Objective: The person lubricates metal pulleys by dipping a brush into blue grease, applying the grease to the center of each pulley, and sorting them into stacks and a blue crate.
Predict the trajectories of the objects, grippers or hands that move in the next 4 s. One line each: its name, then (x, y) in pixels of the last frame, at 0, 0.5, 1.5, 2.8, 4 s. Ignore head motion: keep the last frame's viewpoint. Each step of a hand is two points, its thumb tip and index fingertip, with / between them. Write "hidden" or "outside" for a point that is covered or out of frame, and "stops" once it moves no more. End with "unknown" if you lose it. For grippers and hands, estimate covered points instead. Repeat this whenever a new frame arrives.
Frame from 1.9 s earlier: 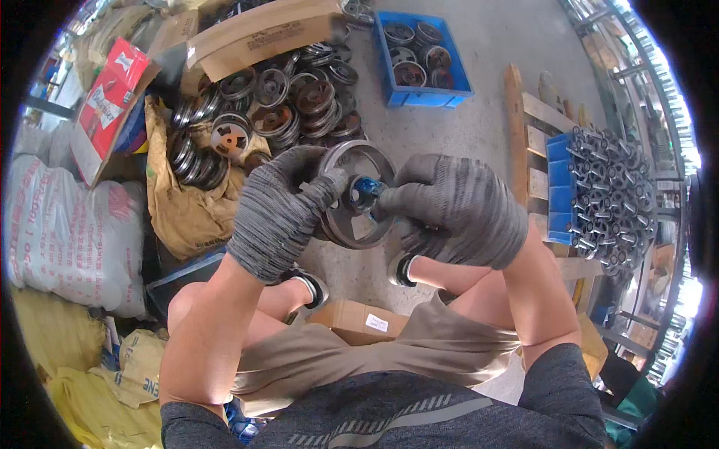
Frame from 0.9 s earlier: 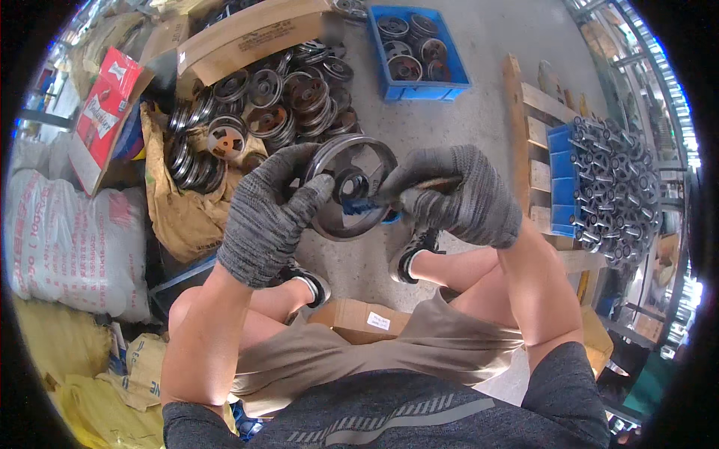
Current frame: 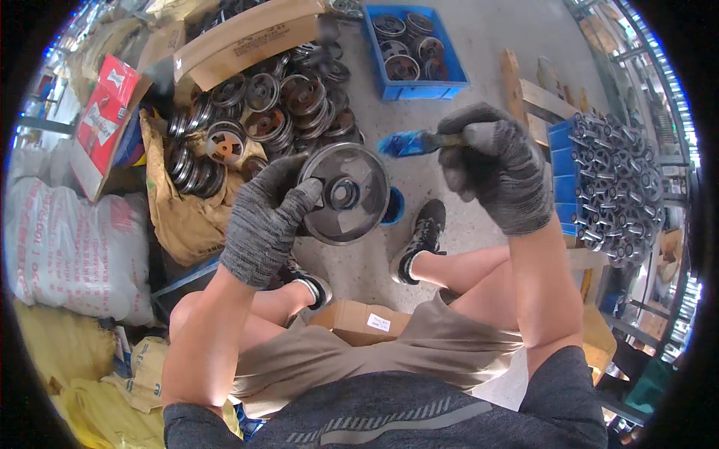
grease brush with blue bristles: (433, 140) (462, 126) (407, 129) (330, 216) (344, 205)
dark steel pulley: (343, 193) (403, 84) hidden hidden hidden
rusty orange pulley: (225, 146) (225, 146) (228, 158) (286, 209) (270, 220)
left hand: (317, 187)/(315, 166) (374, 91)/(376, 91) (218, 166)/(218, 157) (277, 190)/(266, 139) (275, 187)/(263, 138)
right hand: (473, 129)/(446, 127) (491, 114)/(468, 117) (429, 113)/(420, 123) (365, 250)/(332, 224) (379, 217)/(364, 198)

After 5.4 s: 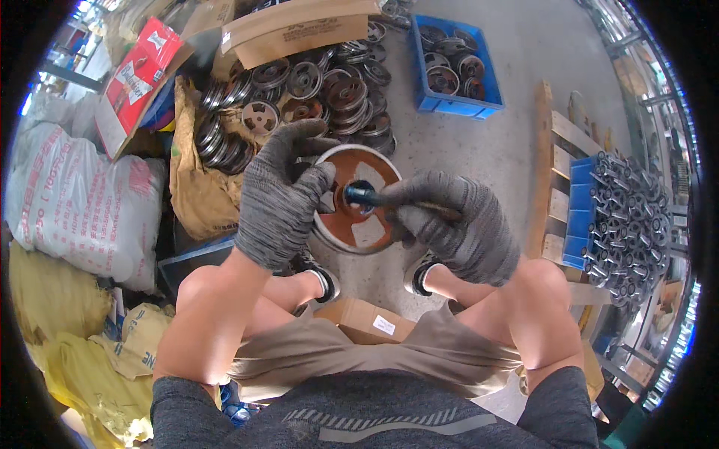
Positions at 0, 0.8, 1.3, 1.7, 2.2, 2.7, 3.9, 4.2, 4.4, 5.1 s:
grease brush with blue bristles: (384, 200) (396, 214) (398, 212) (427, 234) (425, 232) (424, 230) (422, 211) (413, 216) (404, 215) (416, 155)
rusty orange pulley: (356, 199) (366, 199) (350, 203) (341, 205) (452, 67) stops
grey steel pulley: hidden hidden hidden hidden hidden (215, 142) (299, 87) (285, 103) (272, 105) (334, 149)
left hand: (327, 170)/(316, 128) (351, 179)/(341, 120) (342, 175)/(329, 119) (350, 167)/(344, 151) (292, 140)/(284, 132) (207, 118)/(201, 110) (202, 94)/(216, 80) (220, 116)/(225, 92) (205, 111)/(217, 96) (303, 128)/(297, 133)
right hand: (409, 203)/(395, 193) (423, 243)/(405, 226) (430, 220)/(412, 213) (446, 248)/(438, 237) (442, 250)/(436, 239) (429, 254)/(419, 243) (417, 214)/(413, 206) (421, 220)/(419, 216) (406, 224)/(404, 218) (462, 156)/(437, 147)

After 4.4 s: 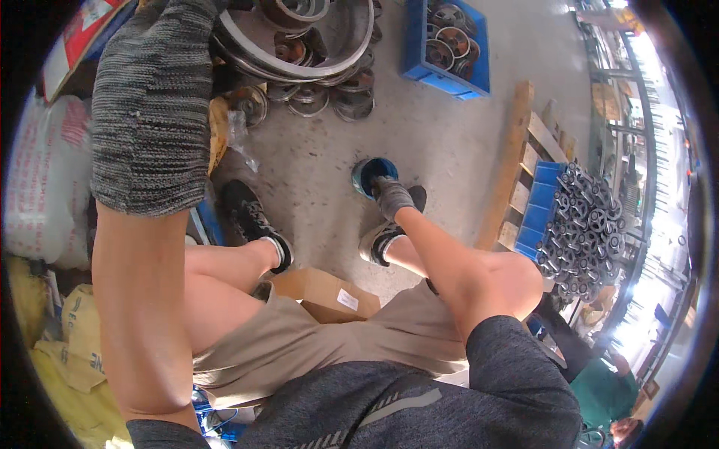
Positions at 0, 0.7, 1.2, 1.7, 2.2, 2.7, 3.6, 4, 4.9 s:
grease brush with blue bristles: (376, 180) (486, 143) (474, 147) (478, 179) (484, 184) (523, 185) (472, 192) (453, 195) (455, 161)
grey steel pulley: (293, 22) (359, 100) (393, 131) (389, 161) (397, 149) (350, 155) (473, 43) stops
brownish steel pulley: hidden hidden hidden hidden hidden hidden (192, 65) (177, 68) (478, 181)
left hand: outside (376, 63)/(346, 67) (417, 78)/(397, 86) (430, 115)/(398, 123) (430, 146)/(401, 130) (351, 127)/(331, 127) (182, 87)/(178, 75) (178, 90)/(174, 75) (362, 119)/(354, 79)
right hand: (377, 190)/(375, 183) (534, 163)/(503, 141) (519, 166)/(479, 146) (494, 207)/(491, 188) (523, 185)/(491, 174) (546, 181)/(525, 177) (461, 205)/(454, 190) (468, 203)/(459, 194) (482, 162)/(459, 152)

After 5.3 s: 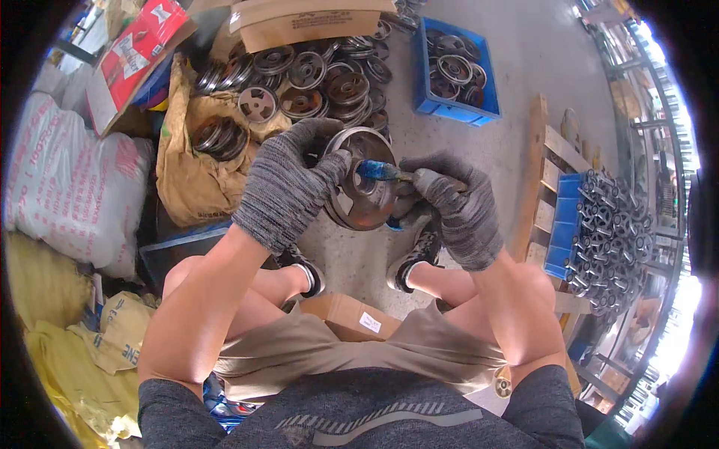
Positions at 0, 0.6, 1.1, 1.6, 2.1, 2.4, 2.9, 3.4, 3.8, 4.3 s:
grease brush with blue bristles: (402, 175) (390, 200) (393, 213) (403, 202) (453, 192) (507, 152) (456, 236) (448, 228) (444, 220) (420, 208)
brownish steel pulley: (359, 178) (356, 199) (358, 199) (355, 187) (341, 173) (345, 181) (469, 68) (482, 72) stops
rusty orange pulley: hidden hidden hidden hidden hidden hidden hidden (226, 140) (217, 145) (217, 69)
left hand: (344, 157)/(341, 132) (342, 163)/(340, 147) (353, 180)/(354, 146) (345, 169)/(349, 135) (328, 147)/(332, 122) (333, 157)/(330, 147) (419, 77)/(411, 79) (226, 145)/(219, 144) (207, 155)/(208, 140) (190, 79)/(186, 70)
right hand: (420, 171)/(406, 167) (421, 231)/(398, 214) (427, 229)/(414, 218) (430, 221)/(416, 207) (483, 217)/(469, 202) (540, 172)/(519, 161) (466, 250)/(462, 237) (453, 240)/(450, 231) (446, 231)/(449, 224) (423, 212)/(418, 206)

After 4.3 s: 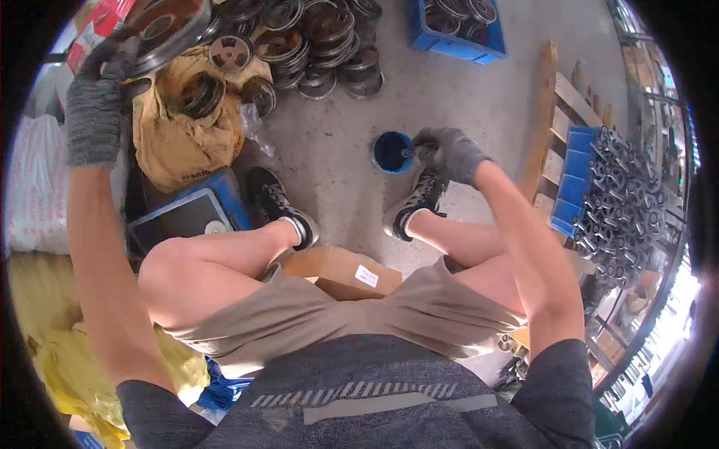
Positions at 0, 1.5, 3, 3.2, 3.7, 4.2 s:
grease brush with blue bristles: (413, 150) (419, 90) (428, 122) (501, 107) (434, 210) (424, 196)
rusty orange pulley: (161, 30) (351, 56) (413, 130) (452, 97) (482, 5) outside
left hand: (131, 50)/(128, 42) (295, 75)/(293, 25) (319, 106)/(333, 51) (329, 91)/(336, 43) outside (215, 120)/(208, 122)
right hand: (417, 155)/(411, 148) (462, 93)/(425, 80) (478, 117)/(440, 112) (549, 111)/(511, 102) (447, 218)/(442, 203) (442, 210)/(426, 196)

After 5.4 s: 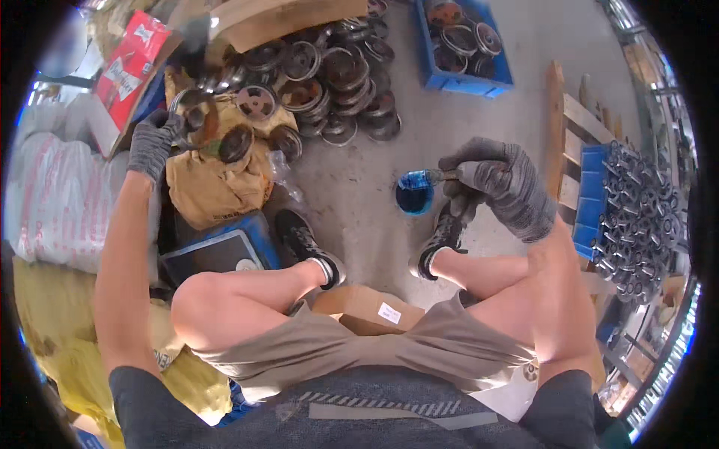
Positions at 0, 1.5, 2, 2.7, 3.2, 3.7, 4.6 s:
grease brush with blue bristles: (440, 176) (387, 133) (388, 141) (432, 136) (399, 148) (403, 191) (473, 153)
deep grooved rusty pulley: (193, 118) (333, 132) (353, 142) (352, 151) (360, 150) (359, 182) (360, 157)
left hand: (180, 119)/(179, 125) (337, 180)/(321, 152) (356, 195)/(342, 161) (325, 163)/(326, 150) (317, 160)/(331, 143) (317, 170)/(330, 155) (331, 190)/(324, 158)
right hand: (458, 174)/(445, 171) (424, 116)/(399, 123) (426, 123)/(403, 127) (461, 130)/(440, 125) (418, 164)/(403, 147) (438, 215)/(417, 200) (508, 156)/(484, 144)

